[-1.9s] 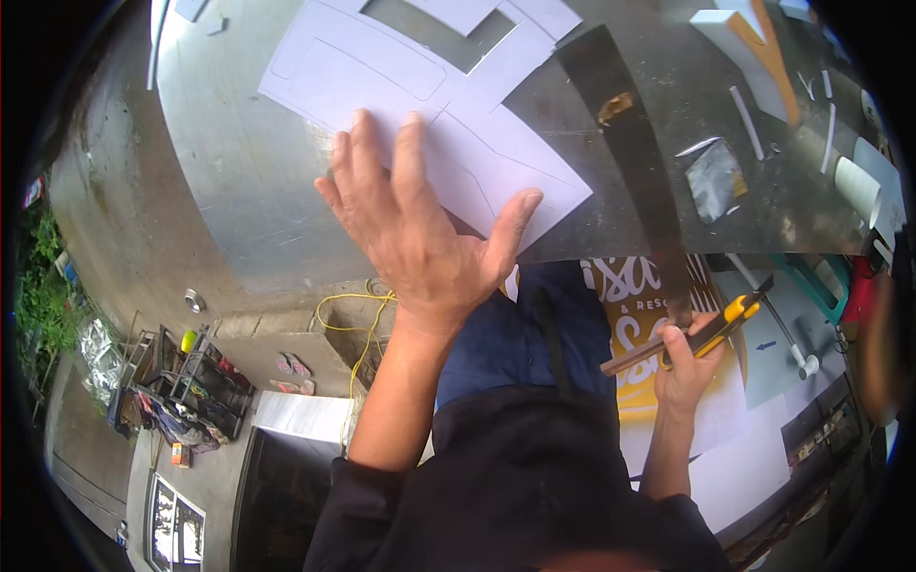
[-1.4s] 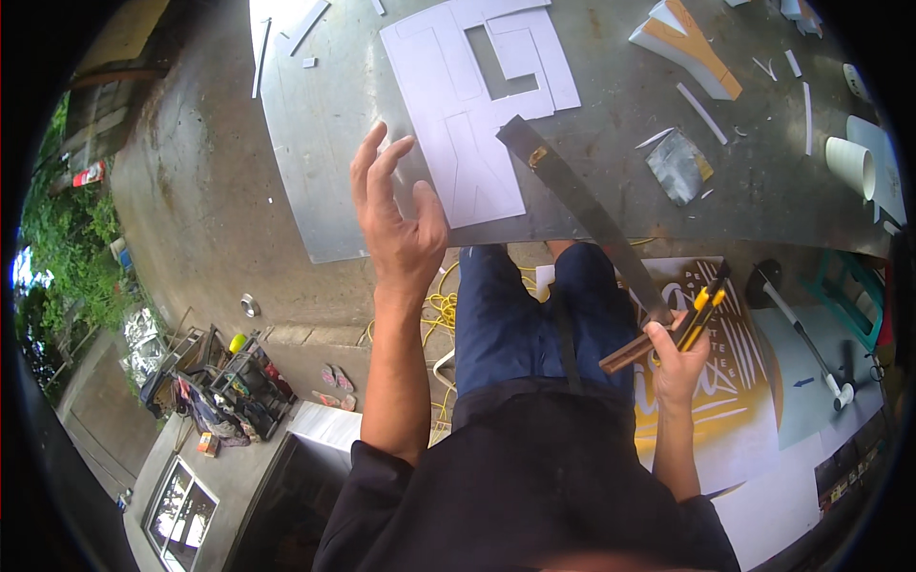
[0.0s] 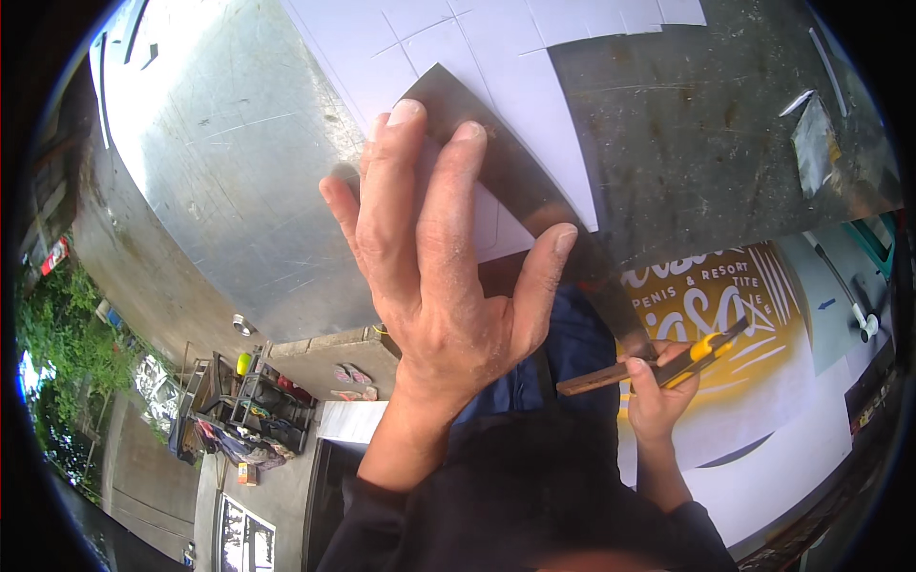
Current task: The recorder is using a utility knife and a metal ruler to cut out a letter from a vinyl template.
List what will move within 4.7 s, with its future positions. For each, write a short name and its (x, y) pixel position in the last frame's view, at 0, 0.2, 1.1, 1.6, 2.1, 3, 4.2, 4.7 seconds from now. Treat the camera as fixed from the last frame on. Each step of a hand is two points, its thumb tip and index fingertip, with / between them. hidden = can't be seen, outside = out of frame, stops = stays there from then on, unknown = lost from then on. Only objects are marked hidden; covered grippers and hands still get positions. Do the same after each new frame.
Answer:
left hand: (558, 223)/(472, 127) (555, 216)/(472, 127) (561, 224)/(477, 133) (524, 231)/(465, 173) (540, 222)/(482, 146) (535, 224)/(480, 150) (534, 222)/(490, 151) (538, 217)/(502, 147)
right hand: (630, 358)/(661, 363) (639, 353)/(663, 361) (646, 364)/(673, 355) (646, 365)/(675, 360) (649, 361)/(678, 353) (641, 365)/(668, 360) stops

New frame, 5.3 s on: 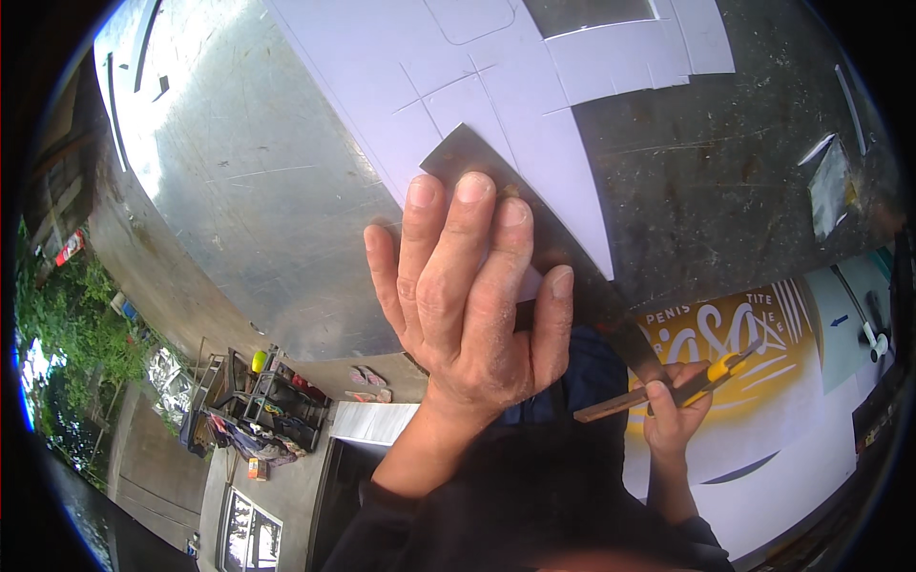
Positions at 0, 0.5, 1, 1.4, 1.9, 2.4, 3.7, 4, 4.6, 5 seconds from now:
metal L-shaped ruler: (575, 266) (576, 267) (564, 272) (565, 280) (571, 279) (566, 270) (559, 266) (557, 267) (564, 267) (565, 262)
left hand: (550, 264)/(519, 198) (550, 266)/(519, 199) (538, 264)/(491, 189) (536, 264)/(493, 190) (547, 264)/(496, 188) (549, 265)/(497, 192) stops

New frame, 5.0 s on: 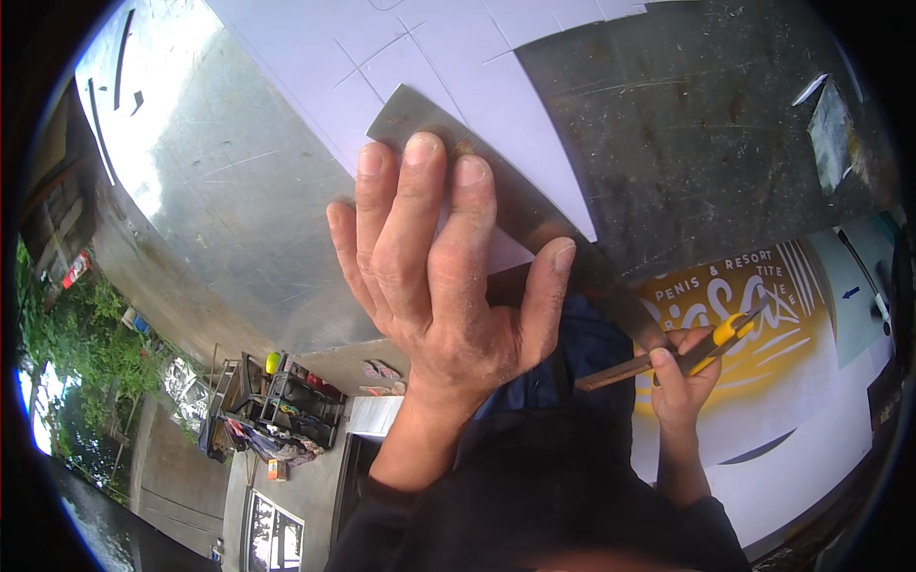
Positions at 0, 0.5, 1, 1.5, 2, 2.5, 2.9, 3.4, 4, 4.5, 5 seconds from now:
metal L-shaped ruler: (555, 233) (554, 228) (560, 227) (558, 233) (518, 227) (526, 231) (533, 228) (548, 225) (537, 229) (537, 227) (545, 235)
yellow and black utility knife: (710, 345) (756, 346) (611, 224) (633, 259) (637, 294) (622, 279) (619, 276) (634, 275) (612, 279) (610, 279) (651, 356)
left hand: (546, 236)/(468, 160) (547, 227)/(478, 152) (549, 229)/(479, 149) (551, 242)/(472, 157) (561, 263)/(454, 175) (539, 248)/(466, 189) (537, 247)/(470, 182) (554, 251)/(479, 179) (531, 244)/(479, 191) (537, 245)/(477, 182) (550, 258)/(463, 172)
right hand: (657, 350)/(682, 358) (700, 370)/(741, 335) (650, 298)/(635, 219) (661, 319)/(650, 257) (656, 326)/(657, 277) (653, 313)/(633, 265) (650, 312)/(627, 260) (652, 325)/(643, 259) (642, 320)/(622, 259) (635, 321)/(615, 261) (642, 376)/(677, 342)

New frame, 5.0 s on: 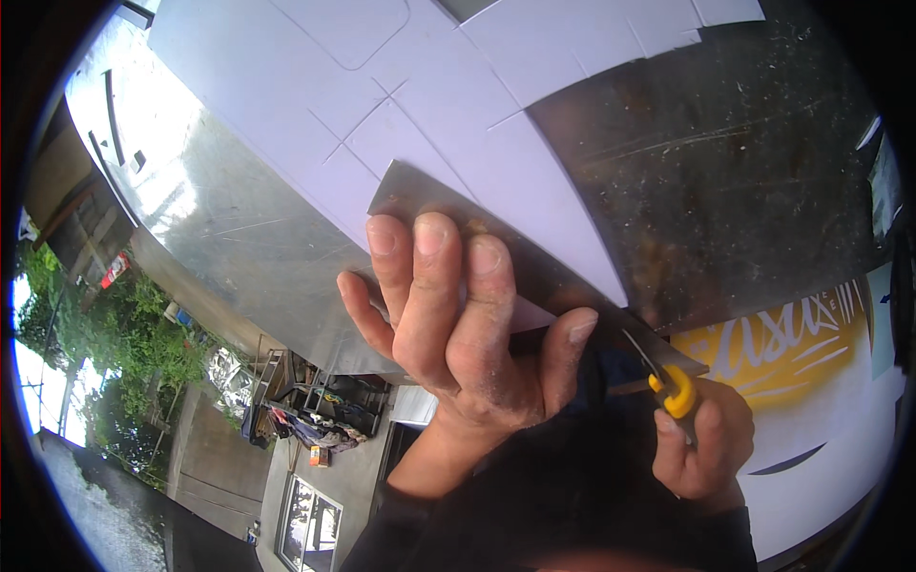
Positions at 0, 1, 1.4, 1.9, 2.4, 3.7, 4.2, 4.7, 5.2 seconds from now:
metal L-shaped ruler: (572, 293) (568, 291) (566, 287) (564, 287) (570, 268) (599, 277) stops
yellow and black utility knife: (678, 400) (657, 338) (645, 324) (632, 330) (590, 310) (657, 337) (671, 349) (678, 352) (667, 337)
left hand: (580, 309)/(482, 232) (563, 292)/(486, 233) (566, 297)/(493, 234) (566, 291)/(500, 229) (575, 267)/(506, 195) (581, 259)/(511, 192) (579, 258)/(508, 194) unknown
right hand: (669, 413)/(702, 398) (680, 369)/(674, 343) (664, 360)/(645, 338) (662, 378)/(637, 345) (672, 399)/(609, 327) (706, 407)/(672, 348) (712, 412)/(685, 361) (717, 409)/(693, 365) (702, 395)/(694, 366)

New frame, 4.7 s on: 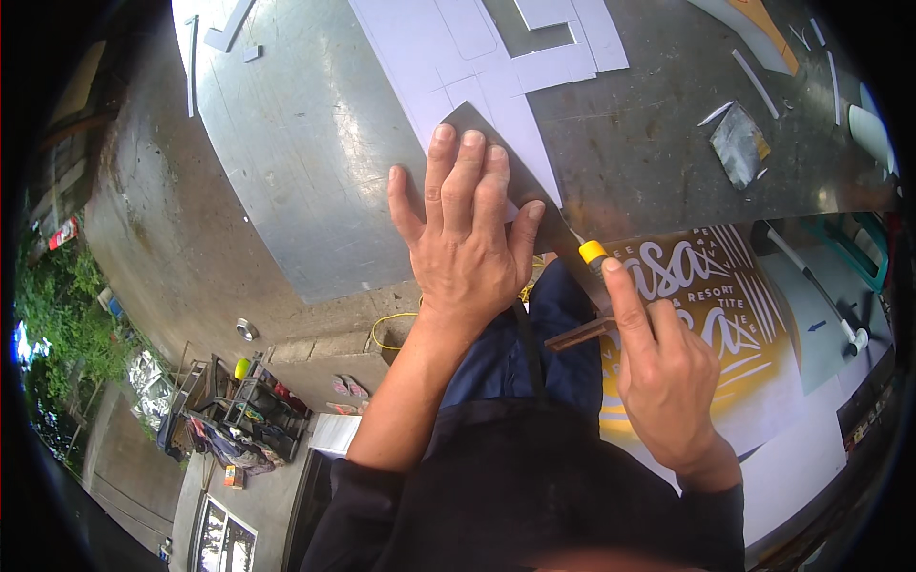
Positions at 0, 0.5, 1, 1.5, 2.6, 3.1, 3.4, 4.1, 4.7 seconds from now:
yellow and black utility knife: (601, 269) (590, 231) (567, 208) (561, 211) (577, 239) (596, 263) (600, 268) (563, 203) (556, 206)
right hand: (640, 325)/(612, 265) (624, 293)/(607, 227) (608, 268)/(575, 204) (604, 269)/(575, 209) (631, 312)/(586, 235) (642, 331)/(606, 258) (644, 333)/(611, 263) (614, 271)/(578, 201) (602, 270)/(567, 206)

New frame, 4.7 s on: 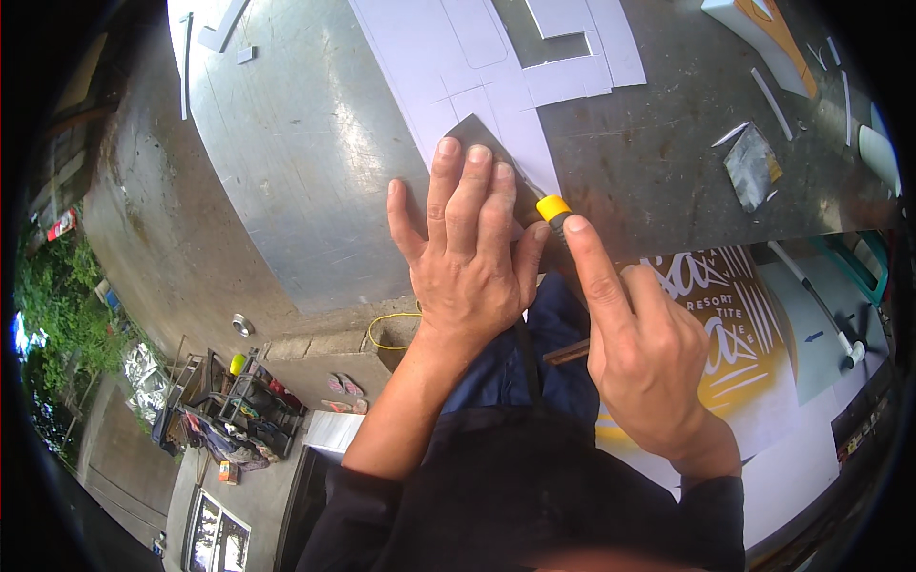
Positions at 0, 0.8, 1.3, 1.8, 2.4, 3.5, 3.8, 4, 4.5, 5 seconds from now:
yellow and black utility knife: (563, 225) (591, 270) (620, 283) (564, 223) (569, 237) (562, 222) (564, 223) (576, 242) (644, 327) (632, 294)
right hand: (606, 291)/(574, 227) (633, 339)/(601, 270) (640, 341)/(634, 277) (608, 296)/(570, 222) (617, 308)/(581, 237) (600, 292)/(575, 223) (602, 297)/(572, 225) (611, 312)/(584, 243) (647, 355)/(660, 304) (612, 310)/(633, 291)

